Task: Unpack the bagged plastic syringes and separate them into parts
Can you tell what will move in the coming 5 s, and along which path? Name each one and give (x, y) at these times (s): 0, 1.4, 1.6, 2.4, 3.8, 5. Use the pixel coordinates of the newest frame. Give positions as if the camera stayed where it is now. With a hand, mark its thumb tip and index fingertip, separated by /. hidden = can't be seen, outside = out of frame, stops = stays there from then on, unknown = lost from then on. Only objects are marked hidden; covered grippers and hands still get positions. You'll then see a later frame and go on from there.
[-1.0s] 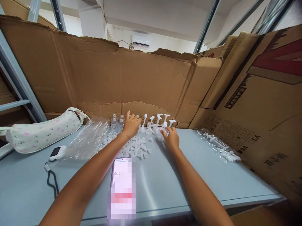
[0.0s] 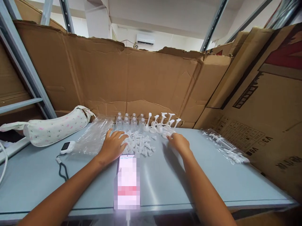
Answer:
clear plastic syringe bag: (226, 148) (212, 141) (202, 141) (142, 140) (159, 123) (188, 114)
clear plastic syringe: hidden hidden hidden (135, 140) (130, 137) (130, 135)
left hand: (126, 142)/(129, 138) (122, 146)/(126, 145) (123, 145)/(127, 145) (124, 139)/(125, 139) (108, 133)/(112, 126) (115, 130)/(118, 129)
right hand: (167, 136)/(170, 139) (216, 143)/(221, 146) unknown

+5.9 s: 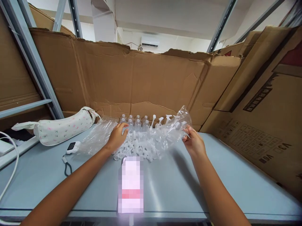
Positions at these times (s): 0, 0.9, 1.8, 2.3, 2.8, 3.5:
clear plastic syringe bag: (171, 132) (146, 157) (152, 156) (152, 155) (151, 174) (153, 168)
left hand: (128, 130)/(129, 127) (138, 145)/(136, 132) (133, 148)/(129, 131) (136, 147)/(129, 128) (136, 145)/(133, 129) (138, 150)/(138, 136)
right hand: (188, 128)/(187, 127) (152, 144)/(150, 133) (155, 142)/(151, 135) (157, 141)/(153, 134) (152, 153)/(146, 139) (158, 141)/(156, 131)

